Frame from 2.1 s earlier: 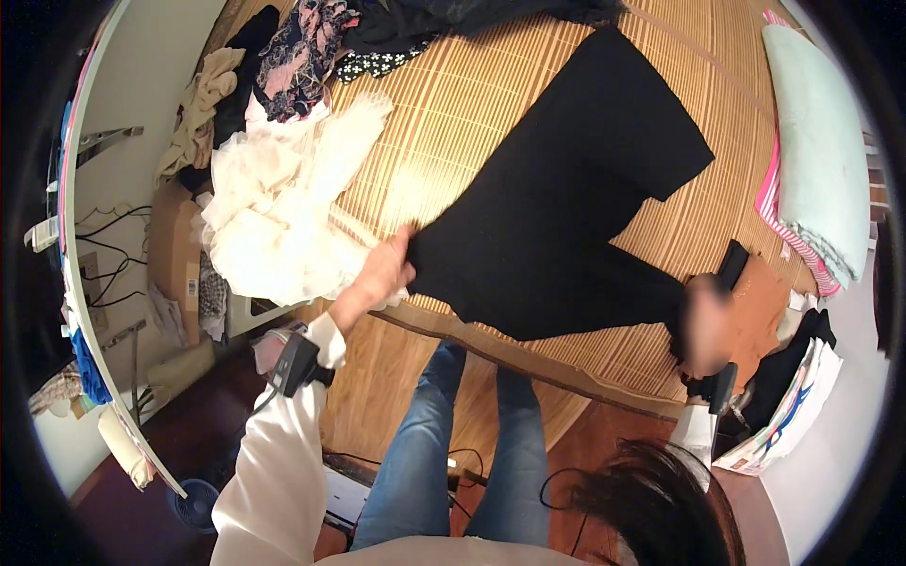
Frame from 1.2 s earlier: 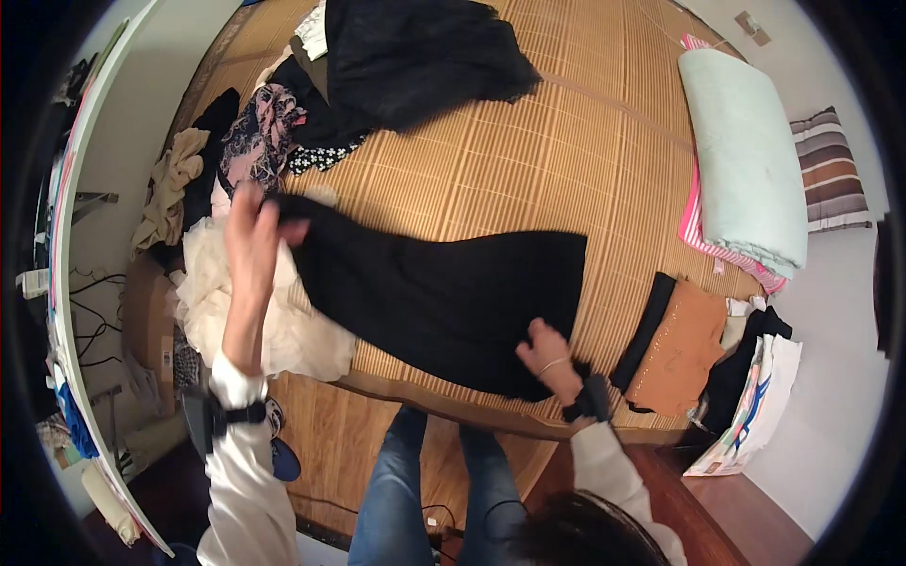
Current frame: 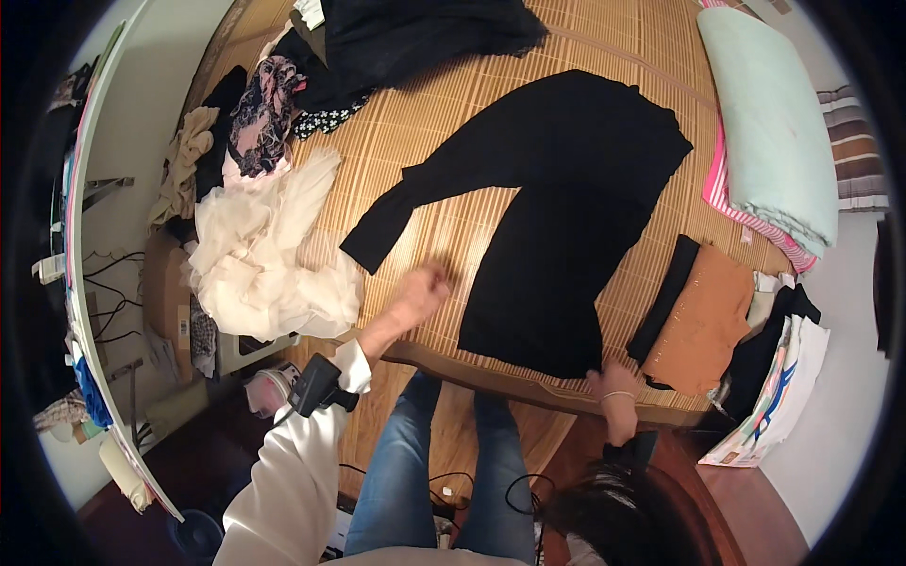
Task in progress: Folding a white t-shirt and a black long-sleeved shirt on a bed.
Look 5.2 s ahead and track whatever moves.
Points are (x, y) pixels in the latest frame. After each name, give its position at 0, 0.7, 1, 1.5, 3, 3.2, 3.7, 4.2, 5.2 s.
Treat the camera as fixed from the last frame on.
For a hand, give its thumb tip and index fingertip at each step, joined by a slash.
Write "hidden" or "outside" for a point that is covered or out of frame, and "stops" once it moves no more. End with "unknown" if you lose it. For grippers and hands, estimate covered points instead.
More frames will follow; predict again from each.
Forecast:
black long-sleeved shirt: (573, 212) (565, 205) (563, 207) (571, 204) (573, 202) (569, 187) (569, 191) (580, 177) (570, 175)
left hand: (449, 304)/(449, 294) (353, 211)/(362, 215) (292, 109)/(314, 99) (369, 153)/(383, 152) (465, 337)/(461, 318) (459, 333)/(454, 324) (540, 158)/(537, 126) (611, 111)/(606, 84) (601, 114)/(600, 79)
right hand: (591, 373)/(608, 370) (497, 166)/(494, 155) (773, 164)/(768, 159) (472, 220)/(472, 209) (590, 121)/(604, 93) (582, 114)/(594, 86) (630, 118)/(638, 101) (616, 81)/(625, 70) (613, 83)/(625, 72)

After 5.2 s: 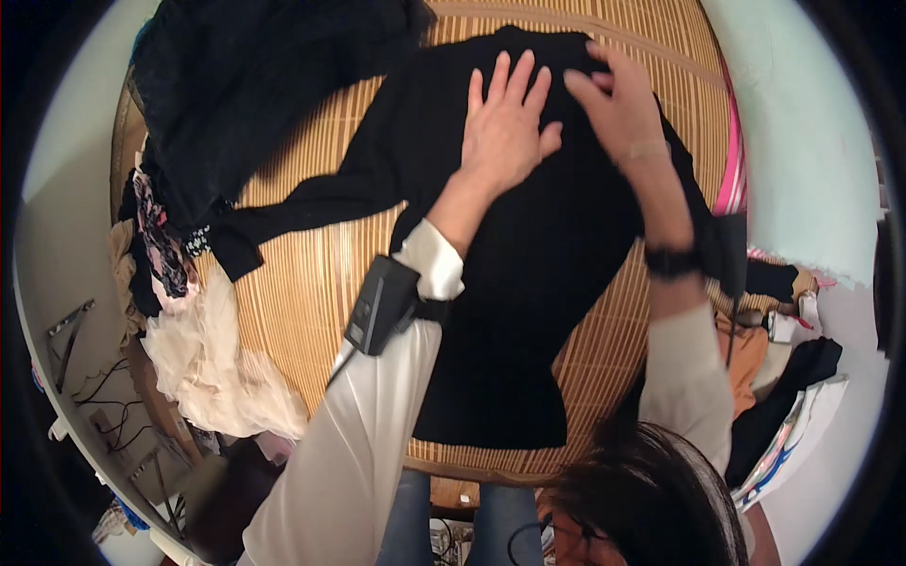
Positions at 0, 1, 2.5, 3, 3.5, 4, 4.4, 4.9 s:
black long-sleeved shirt: (517, 233) (516, 283) (458, 329) (308, 465) (506, 319) (505, 329) (521, 329) (519, 286)
left hand: (556, 125)/(547, 71) (386, 403)/(378, 404) (211, 272)/(206, 265) (226, 349)/(201, 346) (434, 417)/(417, 402) (425, 421)/(409, 409) (463, 289)/(445, 266) (441, 219)/(449, 202)
right hand: (568, 76)/(586, 50) (590, 441)/(602, 442) (379, 370)/(376, 337) (141, 306)/(189, 304) (817, 160)/(811, 161) (781, 155)/(771, 160) (807, 218)/(802, 213) (730, 248)/(734, 252)

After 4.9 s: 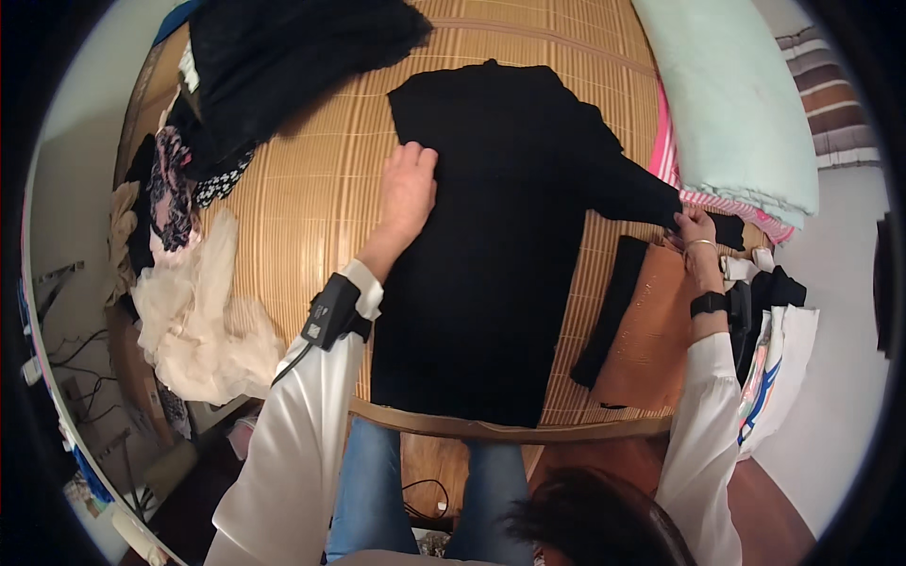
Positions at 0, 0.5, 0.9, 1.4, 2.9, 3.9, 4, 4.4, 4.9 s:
black long-sleeved shirt: (488, 241) (500, 235) (492, 234) (493, 231) (487, 223) (493, 216) (495, 218) (500, 222) (499, 226)
left hand: (426, 176)/(433, 160) (439, 181)/(441, 147) (423, 183)/(426, 137) (430, 110)/(439, 82) (490, 181)/(493, 157) (513, 162)/(510, 131) (517, 163)/(513, 126) (520, 176)/(513, 126) (564, 191)/(560, 139)
right hand: (676, 212)/(679, 214) (677, 203)/(680, 199) (724, 224)/(719, 209) (695, 238)/(689, 227) (513, 186)/(519, 177) (558, 157)/(564, 156) (569, 150)/(575, 150) (592, 155)/(597, 153) (587, 153)/(592, 152)

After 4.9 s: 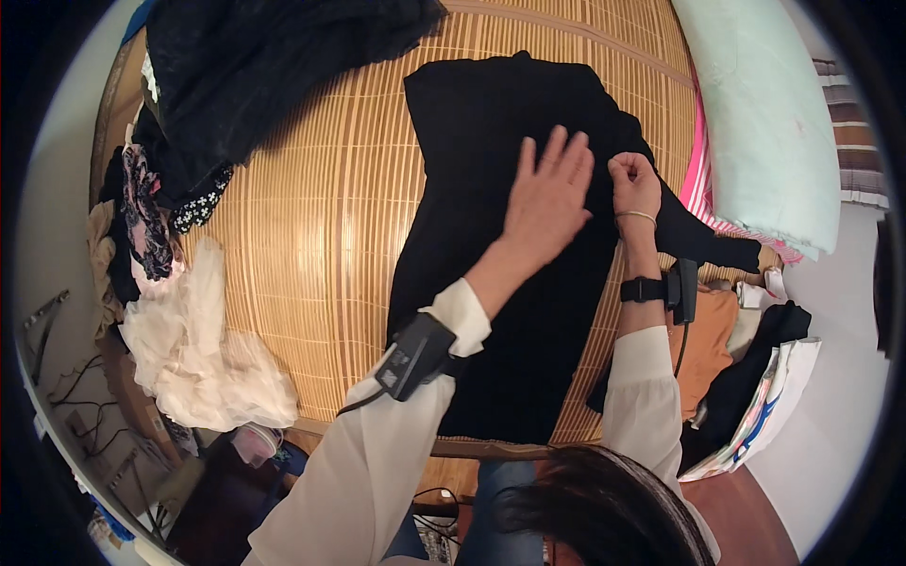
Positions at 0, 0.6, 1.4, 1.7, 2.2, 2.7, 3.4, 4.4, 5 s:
black long-sleeved shirt: (510, 243) (511, 239) (509, 243) (510, 247) (504, 246) (482, 266) (491, 242) (514, 243) (506, 242)
left hand: (585, 212)/(586, 154) (599, 226)/(604, 172) (565, 184)/(538, 115) (530, 167)/(503, 109) (390, 242)/(363, 208) (405, 399)/(392, 383) (344, 326)/(328, 312) (486, 129)/(490, 119) (419, 88)/(438, 73)
right hand: (607, 162)/(612, 161) (693, 199)/(687, 206) (735, 234)/(736, 235) (723, 234)/(730, 231) (685, 220)/(696, 203) (441, 181)/(427, 158) (703, 234)/(701, 235) (720, 256)/(722, 250) (654, 428)/(653, 409)

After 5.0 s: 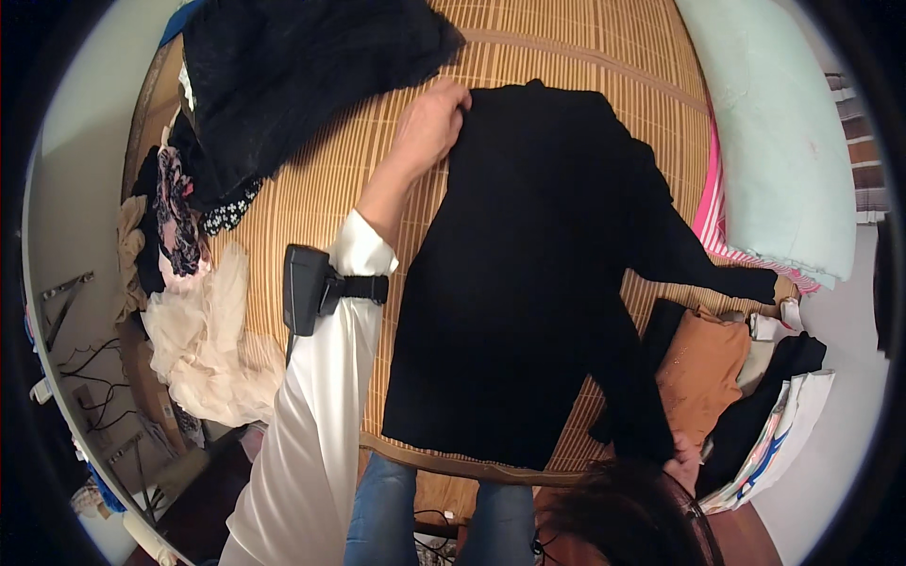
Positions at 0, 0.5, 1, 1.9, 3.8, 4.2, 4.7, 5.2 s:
black long-sleeved shirt: (521, 269) (511, 263) (513, 269) (507, 272) (507, 290) (513, 289) (511, 288) (503, 293)
left hand: (447, 116)/(466, 103) (462, 101)/(471, 71) (485, 119)/(465, 130) (452, 227)/(436, 210) (424, 401)/(406, 380) (432, 395)/(420, 384) (437, 409)/(430, 381) (455, 439)/(460, 405)
right hand: (657, 464)/(659, 444) (595, 441)/(590, 432) (489, 488)/(488, 476) (502, 301)/(510, 298) (486, 319)/(492, 322) (463, 210)/(489, 205) (486, 213)/(486, 206) (501, 267)/(499, 258)

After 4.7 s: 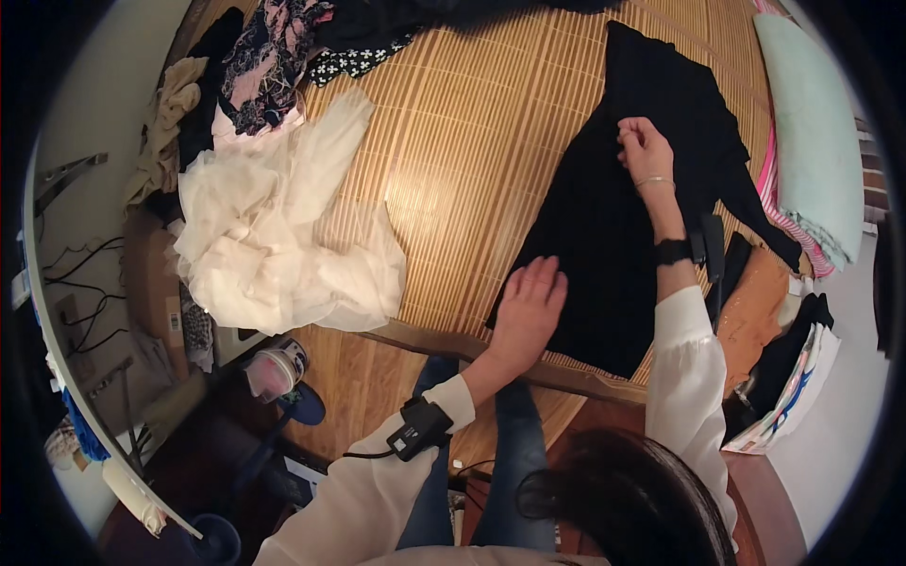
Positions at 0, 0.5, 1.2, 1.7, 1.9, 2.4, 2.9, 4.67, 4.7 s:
black long-sleeved shirt: (630, 198) (622, 201) (591, 189) (603, 190) (655, 197) (643, 198) (622, 189) (604, 210) (604, 210)
left hand: (550, 309)/(555, 274) (556, 346)/(571, 306) (652, 312)/(661, 270) (649, 303)/(656, 258) (681, 293)/(667, 263) (669, 266)/(662, 246) (696, 289)/(687, 275) (593, 367)/(598, 360) (593, 367)/(597, 359)
right hand: (622, 129)/(618, 125) (626, 177)/(623, 171) (791, 252)/(792, 244) (811, 244)/(812, 247) (820, 252)/(811, 245) (738, 189)/(734, 194) (742, 126)/(745, 137) (685, 172)/(692, 187) (685, 173)/(692, 187)

